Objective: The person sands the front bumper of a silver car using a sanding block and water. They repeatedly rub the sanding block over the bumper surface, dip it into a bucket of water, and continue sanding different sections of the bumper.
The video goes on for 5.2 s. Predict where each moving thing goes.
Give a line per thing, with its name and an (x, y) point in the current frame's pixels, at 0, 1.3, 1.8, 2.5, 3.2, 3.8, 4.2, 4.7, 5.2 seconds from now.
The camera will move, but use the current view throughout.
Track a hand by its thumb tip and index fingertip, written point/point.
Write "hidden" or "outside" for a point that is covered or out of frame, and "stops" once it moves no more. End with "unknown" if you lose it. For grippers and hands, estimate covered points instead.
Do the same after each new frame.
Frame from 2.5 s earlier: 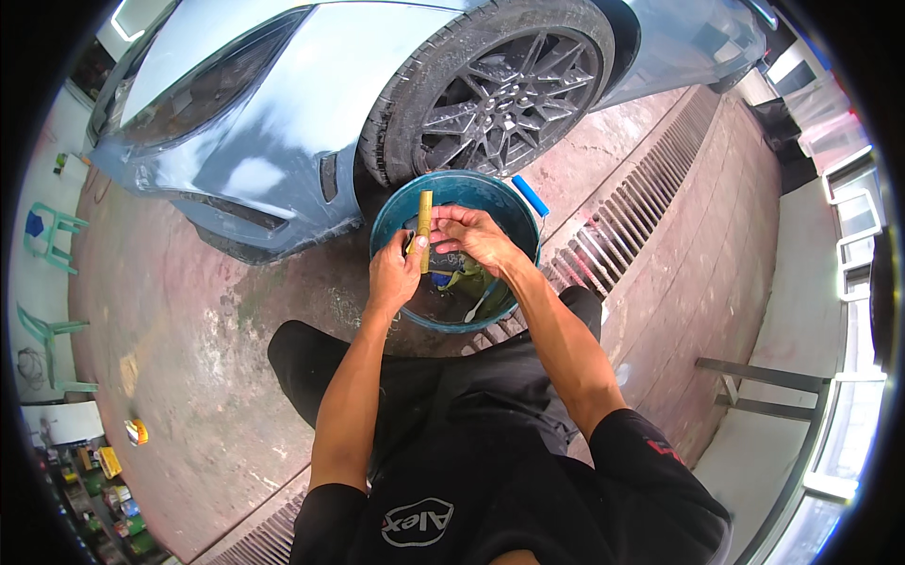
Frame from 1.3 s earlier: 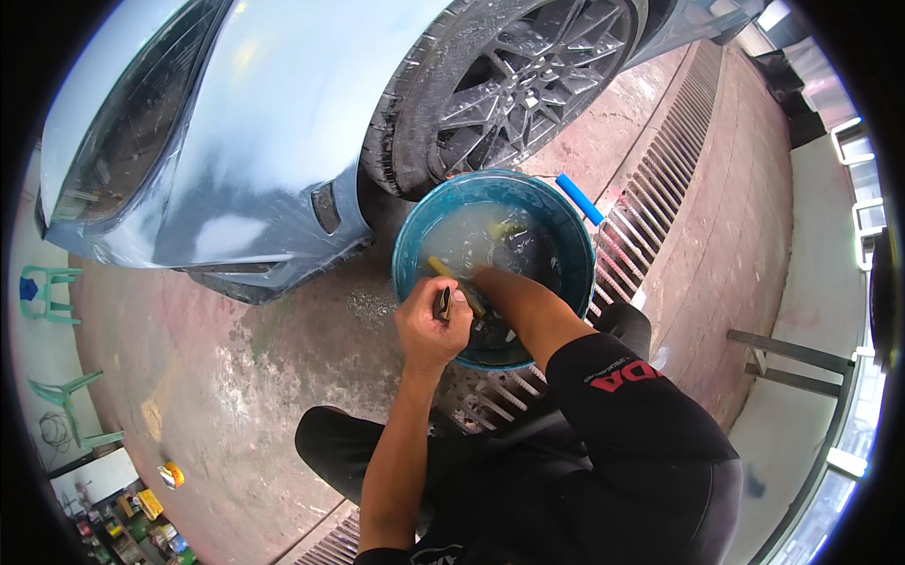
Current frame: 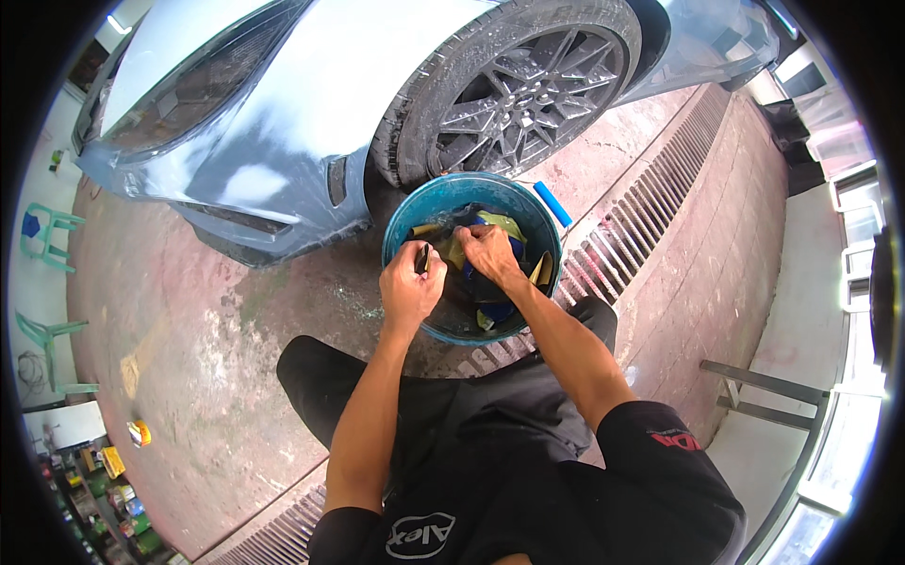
small folded dark sandpaper pad: (421, 258) (428, 259) (430, 264) (422, 260) (429, 264) (416, 249) (414, 243) (406, 242) (403, 247)
worn wet yellow-and-black sandpaper piece: (460, 249) (470, 230) (471, 238) (460, 233) (459, 239) (455, 244) (464, 247) (464, 242) (467, 259)
left hand: (432, 252)/(426, 248) (446, 255)/(434, 250) (447, 257)/(436, 257) (440, 252)/(429, 255) (454, 263)/(440, 252) (448, 254)/(439, 248) (448, 251)/(435, 250) (436, 246)/(428, 240) (429, 253)/(430, 250)
right hand: (459, 230)/(466, 241) (509, 207)/(484, 211) (480, 225)/(476, 215) (467, 228)/(466, 222) (457, 242)/(448, 226) (468, 248)/(461, 236) (479, 242)/(474, 232) (488, 235)/(482, 229) (499, 243)/(489, 241)

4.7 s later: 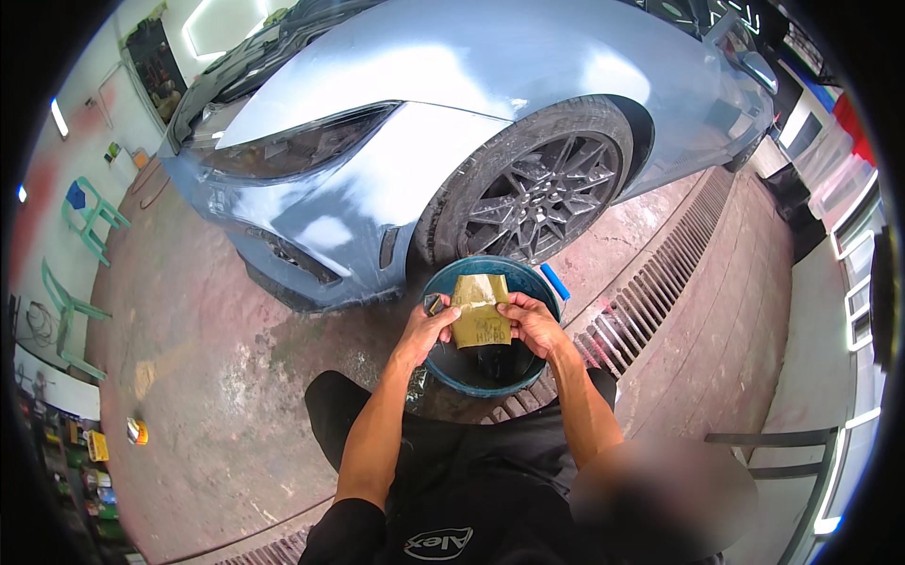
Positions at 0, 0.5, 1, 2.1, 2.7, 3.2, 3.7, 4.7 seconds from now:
worn wet yellow-and-black sandpaper piece: (481, 309) (482, 323) (508, 310) (540, 293) (546, 301) (543, 301) (550, 309) hidden
left hand: (458, 310)/(452, 306) (452, 315)/(453, 313) (444, 309)/(447, 296) (468, 349)/(467, 311) (525, 326)/(501, 297) (457, 277)/(453, 278) (484, 337)/(468, 325) (409, 373)/(403, 368)
right hand: (500, 305)/(496, 301) (509, 313)/(501, 309) (520, 308)/(514, 297) (549, 300)/(556, 293) (552, 301)/(555, 292) (550, 303)/(554, 303) (539, 313)/(547, 301) (535, 321)/(542, 310)

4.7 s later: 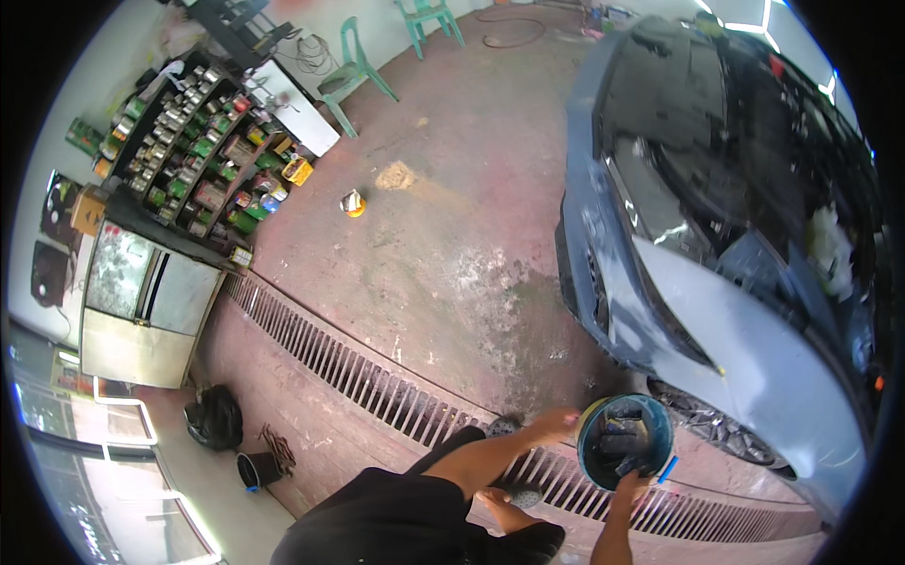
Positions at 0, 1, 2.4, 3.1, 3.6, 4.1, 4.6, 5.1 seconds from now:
worn wet yellow-and-black sandpaper piece: hidden hidden (392, 33) hidden hidden hidden hidden (305, 4)
left hand: (575, 428)/(575, 418) (292, 364)/(296, 373) (292, 133)/(294, 141) (332, 105)/(328, 113) (326, 97)/(332, 103) (315, 102)/(319, 110) (308, 91)/(310, 99) (283, 24)/(289, 29)
right hand: (639, 470)/(649, 467) (540, 405)/(553, 403) (387, 34)/(391, 37) (278, 24)/(283, 25) (272, 37)/(276, 38) (269, 36)/(272, 37) (280, 21)/(281, 22) (299, 5)/(296, 8)

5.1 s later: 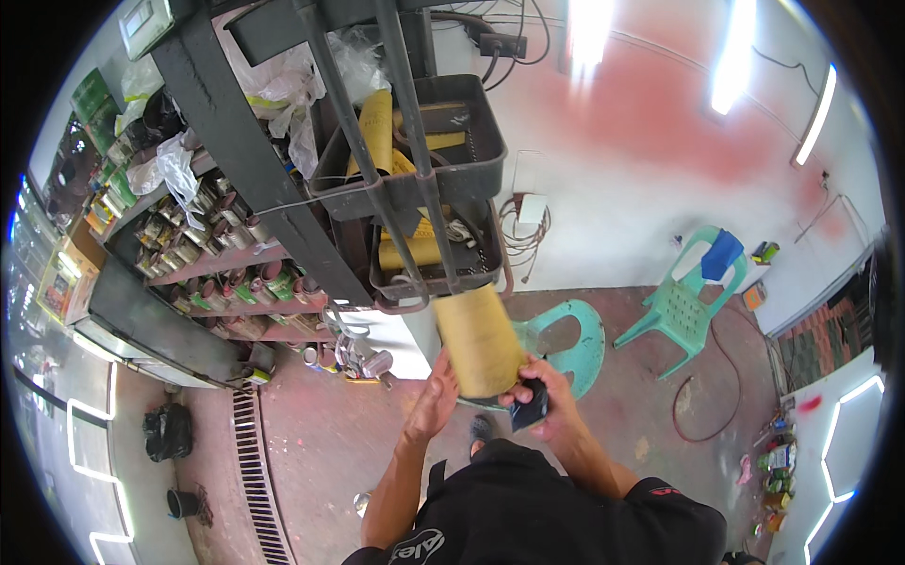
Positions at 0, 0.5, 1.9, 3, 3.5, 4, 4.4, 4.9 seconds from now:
worn wet yellow-and-black sandpaper piece: (530, 404) (517, 415) (428, 463) (496, 478) (613, 438) (660, 382) (609, 427) (557, 454)
fresh yellow-backed black sandpaper sheet: (478, 340) (427, 408) (385, 498) (429, 480) (560, 445) (624, 416) (588, 449) (531, 528)
left hand: (434, 383)/(456, 352) (407, 444)/(397, 427) (357, 501)/(375, 498) (392, 486)/(407, 481) (518, 433)/(526, 414) (609, 423)/(601, 412) (575, 445)/(567, 430) (534, 477)/(530, 475)
right hand: (525, 366)/(512, 353) (491, 408)/(493, 404) (393, 474)/(416, 475) (466, 499)/(494, 493) (598, 456)/(598, 452) (650, 381)/(643, 371) (601, 428)/(598, 422) (544, 469)/(543, 468)

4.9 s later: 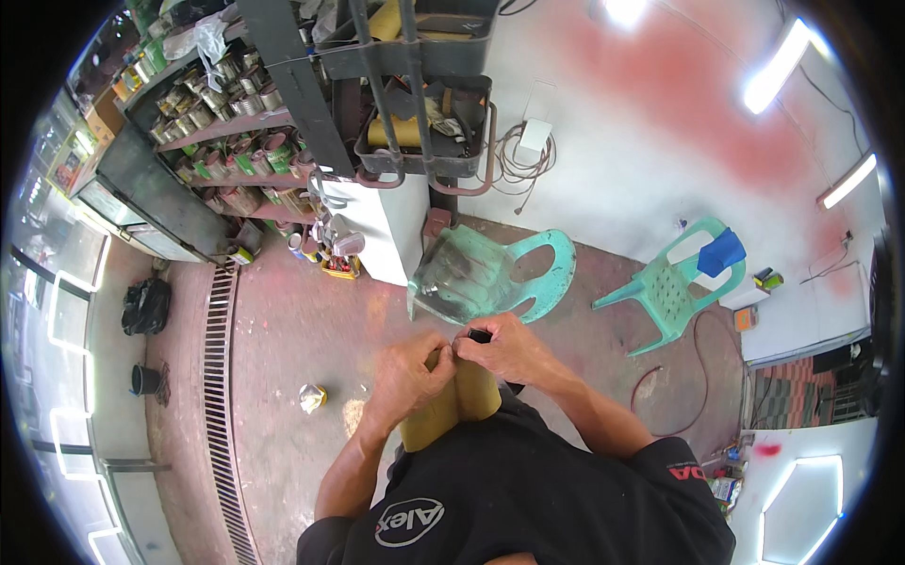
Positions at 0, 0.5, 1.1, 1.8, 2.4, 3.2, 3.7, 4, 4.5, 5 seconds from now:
worn wet yellow-and-black sandpaper piece: (479, 336) (450, 325) (490, 280) (530, 144) (345, 357) (213, 552) (164, 561) (151, 564) outside outside
fresh yellow-backed black sandpaper sheet: (430, 412) (380, 398) (391, 342) (325, 375) (305, 451) outside outside outside outside outside
yellow sandpaper half sheet: (478, 388) (427, 373) (449, 302) (498, 127) hidden hidden hidden hidden hidden hidden
left hand: (447, 351)/(444, 350) (380, 336)/(381, 349) (368, 332)/(376, 323) (298, 382)/(299, 375) (291, 467)/(288, 450) outside outside outside outside outside
right hand: (460, 345)/(462, 350) (416, 333)/(435, 341) (462, 284)/(472, 301) (516, 108)/(515, 122) (342, 373)/(313, 357) outside/(227, 559) outside outside outside outside

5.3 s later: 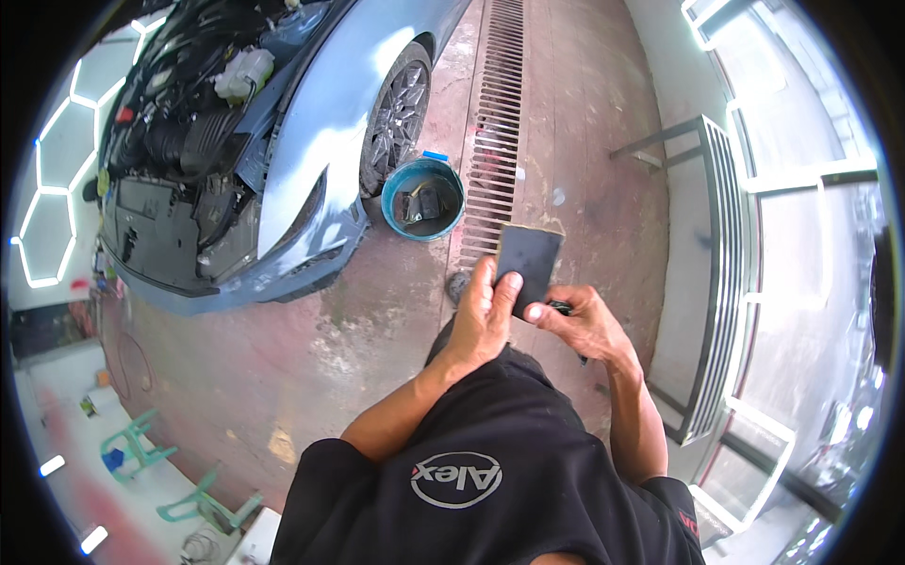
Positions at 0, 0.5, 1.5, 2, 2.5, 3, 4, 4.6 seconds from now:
worn wet yellow-and-black sandpaper piece: (561, 308) hidden hidden hidden (409, 173) (408, 172) (408, 180) (393, 182)
fresh yellow-backed black sandpaper sheet: (526, 267) (417, 243) (413, 196) (403, 192) (306, 172) (302, 168) (297, 159) (307, 164)
left hand: (518, 274)/(516, 272) (418, 220)/(428, 212) (405, 202)/(402, 201) (400, 192)/(395, 186) (317, 168)/(299, 166) (319, 169)/(294, 162) (313, 169)/(283, 154) (324, 165)/(298, 160)
right hand: (529, 307)/(543, 325) (444, 250)/(466, 258) (414, 192)/(416, 190) (412, 181)/(413, 180) (407, 174)/(405, 171) (407, 172)/(405, 170) (396, 170)/(400, 176) (379, 181)/(392, 181)

